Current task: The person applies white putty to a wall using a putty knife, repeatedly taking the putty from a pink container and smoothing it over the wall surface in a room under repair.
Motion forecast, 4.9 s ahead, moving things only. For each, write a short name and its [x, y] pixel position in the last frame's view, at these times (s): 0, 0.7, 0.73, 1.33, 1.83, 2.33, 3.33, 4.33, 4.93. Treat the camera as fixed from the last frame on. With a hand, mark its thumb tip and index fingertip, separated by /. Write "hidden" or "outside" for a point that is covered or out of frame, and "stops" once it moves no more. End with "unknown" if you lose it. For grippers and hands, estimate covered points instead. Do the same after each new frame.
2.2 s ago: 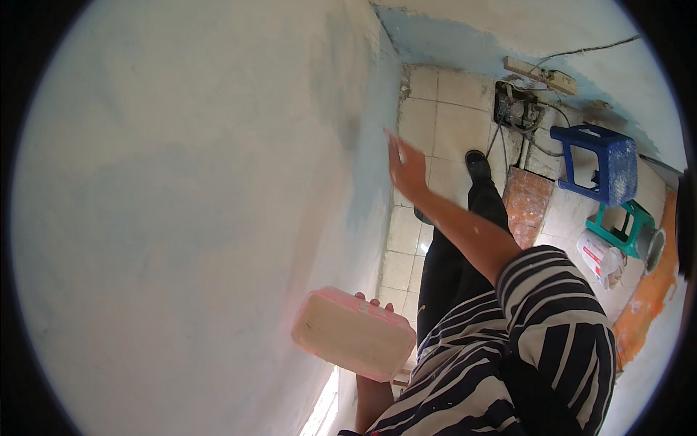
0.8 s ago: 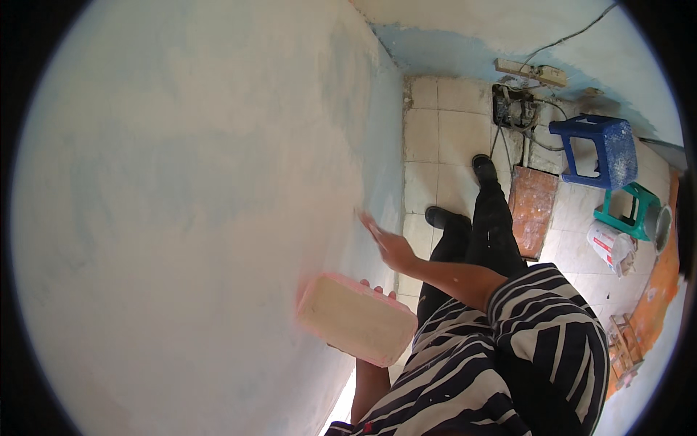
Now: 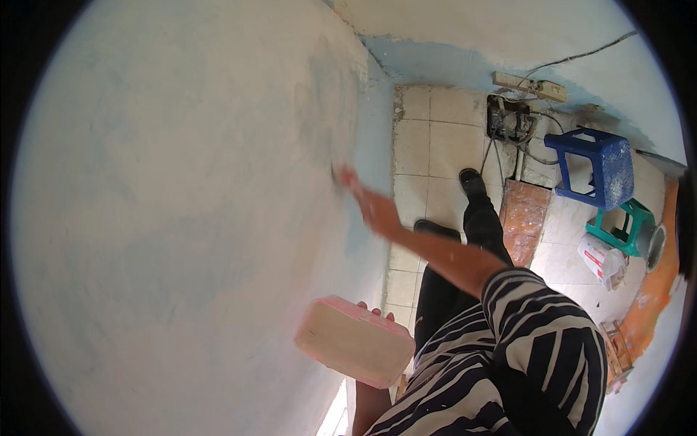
pink putty container: [355, 341] [353, 338] [354, 338] [358, 349] [375, 324] [376, 321] [386, 291] [433, 261] [444, 257]
red putty knife: [348, 180] [356, 238] [361, 251] [375, 248] [512, 132] outside [371, 371] [457, 327] [449, 293]
left hand: [337, 338]/[346, 308] [336, 333]/[342, 306] [335, 334]/[342, 307] [336, 358]/[346, 320] [333, 349]/[340, 306] [349, 348]/[349, 298] [392, 324]/[403, 268] [398, 299]/[407, 231] [395, 299]/[406, 221]
right hand: [362, 196]/[354, 177] [368, 253]/[362, 230] [373, 263]/[364, 243] [377, 247]/[373, 236] [548, 138]/[529, 93] outside [438, 367]/[347, 384] [493, 306]/[406, 287] [464, 264]/[383, 211]

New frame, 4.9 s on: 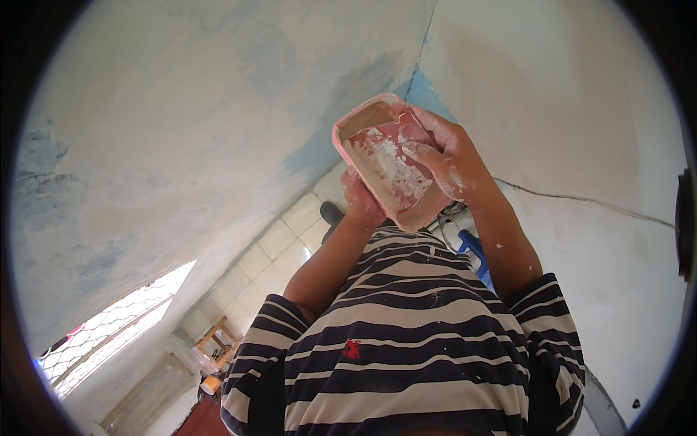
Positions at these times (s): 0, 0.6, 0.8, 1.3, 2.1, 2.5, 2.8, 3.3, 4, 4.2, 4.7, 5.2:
pink putty container: [387, 163] [357, 169] [347, 171] [337, 157] [334, 163] [313, 172] [314, 171] [322, 167] [323, 171] [327, 168] [323, 166] [327, 162]
red putty knife: [393, 159] [404, 159] [402, 167] [406, 169] [407, 169] [435, 132] [423, 106] [374, 120] [422, 112] [390, 97] [397, 95] [402, 94]
left hand: [350, 160]/[383, 137] [321, 166]/[358, 139] [309, 161]/[356, 140] [303, 132]/[356, 121] [325, 153]/[348, 132] [321, 151]/[332, 150] [324, 153]/[328, 157] [326, 149]/[334, 157] [325, 153]/[334, 161] [328, 151]/[339, 160] [332, 152]/[332, 160] [331, 144]/[337, 155]
right hand: [413, 145]/[400, 110] [430, 159]/[436, 115] [430, 173]/[446, 127] [440, 190]/[471, 152] [417, 188]/[440, 170] [439, 141]/[437, 136] [421, 111]/[420, 108] [376, 126]/[383, 114] [420, 111]/[425, 104] [388, 112]/[396, 100] [390, 107]/[399, 97] [394, 105]/[401, 94]

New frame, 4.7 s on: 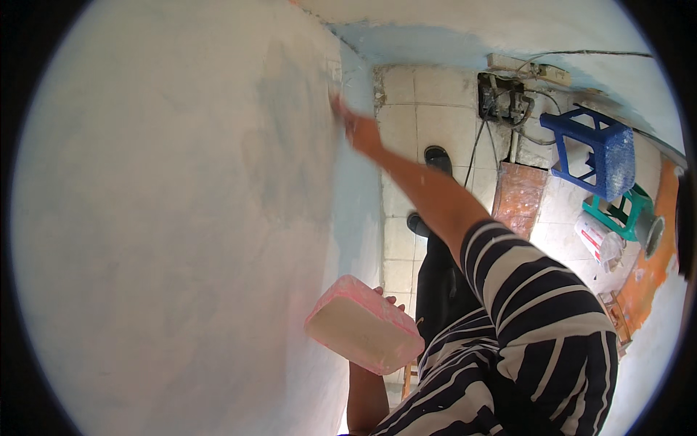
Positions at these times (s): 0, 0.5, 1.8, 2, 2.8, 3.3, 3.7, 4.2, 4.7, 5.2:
pink putty container: [364, 325] [362, 325] [362, 332] [360, 328] [364, 347] [365, 358] [365, 355] [372, 352] [372, 345] [364, 332]
red putty knife: [339, 108] [341, 103] [394, 172] [348, 70] [355, 239] [351, 236] [350, 166] [381, 116] [388, 152] [366, 221]
left hand: [357, 309]/[366, 291] [346, 312]/[364, 291] [343, 322]/[362, 297] [342, 319]/[361, 293] [357, 333]/[367, 318] [358, 347]/[368, 329] [355, 348]/[367, 328] [363, 347]/[371, 325] [359, 336]/[371, 310] [352, 322]/[364, 295]
right hand: [351, 127]/[343, 106] [350, 121]/[340, 103] [385, 165]/[378, 162] [361, 86]/[355, 76] [366, 239]/[354, 226] [360, 240]/[351, 228] [367, 182]/[358, 170] [376, 134]/[368, 126] [386, 150]/[377, 146] [376, 215]/[365, 205]

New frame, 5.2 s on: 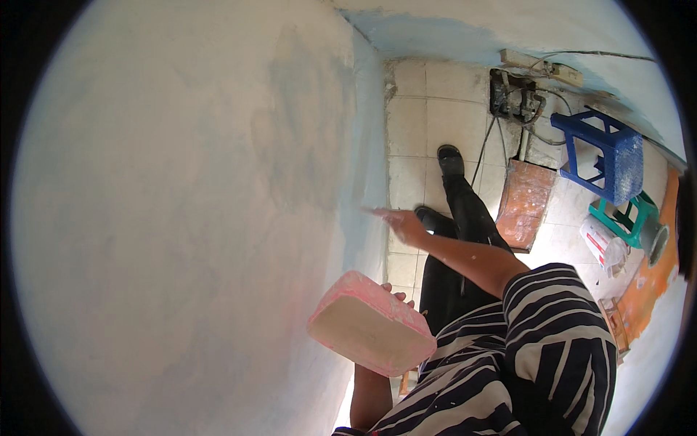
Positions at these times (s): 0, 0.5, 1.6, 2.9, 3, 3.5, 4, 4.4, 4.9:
pink putty container: [371, 324] [375, 330] [371, 328] [367, 357] [367, 355] [362, 359] [373, 372] [418, 396] [460, 418]
red putty knife: [377, 213] [372, 198] [353, 121] [369, 261] [399, 258] [372, 255] [490, 300] outside outside
left hand: [360, 313]/[372, 286] [367, 315]/[383, 297] [357, 316]/[371, 292] [361, 347]/[370, 329] [359, 346]/[369, 327] [352, 350]/[363, 327] [346, 382]/[363, 351] [382, 406]/[399, 383] [432, 423]/[450, 412]
right hand: [386, 207]/[376, 196] [378, 200]/[367, 185] [370, 143]/[362, 125] [377, 259]/[369, 244] [395, 250]/[387, 239] [377, 252]/[372, 239] [507, 309]/[519, 292] outside outside

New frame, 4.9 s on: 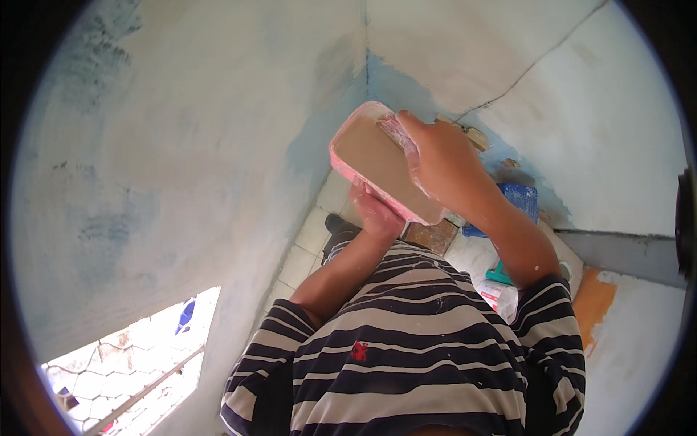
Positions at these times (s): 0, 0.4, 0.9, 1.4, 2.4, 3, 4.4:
pink putty container: [381, 163] [371, 174] [381, 163] [388, 162] [384, 166] [324, 139] [283, 188]
red putty knife: [399, 136] [381, 151] [383, 176] [403, 185] [391, 171] [345, 113] [369, 87]
left hand: [353, 173]/[373, 148] [353, 200]/[368, 165] [365, 199]/[383, 165] [371, 204]/[389, 165] [348, 181]/[374, 150] [293, 135]/[317, 119] [281, 170]/[294, 171]
right hand: [413, 149]/[402, 123] [400, 168]/[385, 146] [404, 191]/[388, 172] [414, 195]/[401, 176] [403, 161]/[385, 141] [358, 97]/[351, 87] [371, 87]/[372, 84]

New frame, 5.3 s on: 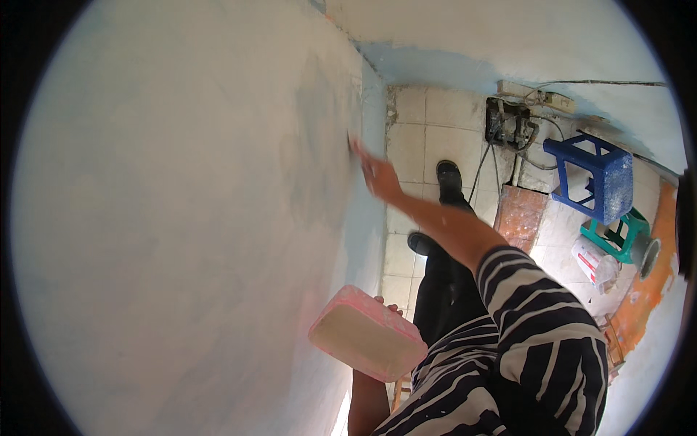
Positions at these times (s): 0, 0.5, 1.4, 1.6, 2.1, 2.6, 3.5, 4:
pink putty container: [367, 334] [365, 329] [367, 334] [368, 334] [366, 335] [365, 347] [358, 361] [387, 367]
red putty knife: [358, 150] [367, 185] [359, 173] [398, 156] [397, 193] [400, 206] [381, 257] [510, 288]
left hand: [344, 325]/[368, 303] [342, 322]/[357, 296] [345, 331]/[357, 300] [346, 327]/[359, 300] [352, 324]/[375, 306] [349, 336]/[370, 321] [323, 368]/[347, 331] [352, 382]/[376, 343]
right hand: [364, 164]/[358, 140] [374, 190]/[363, 173] [366, 186]/[360, 163] [391, 152]/[385, 143] [394, 191]/[386, 181] [397, 206]/[392, 199] [392, 260]/[387, 250] [526, 291]/[534, 270]

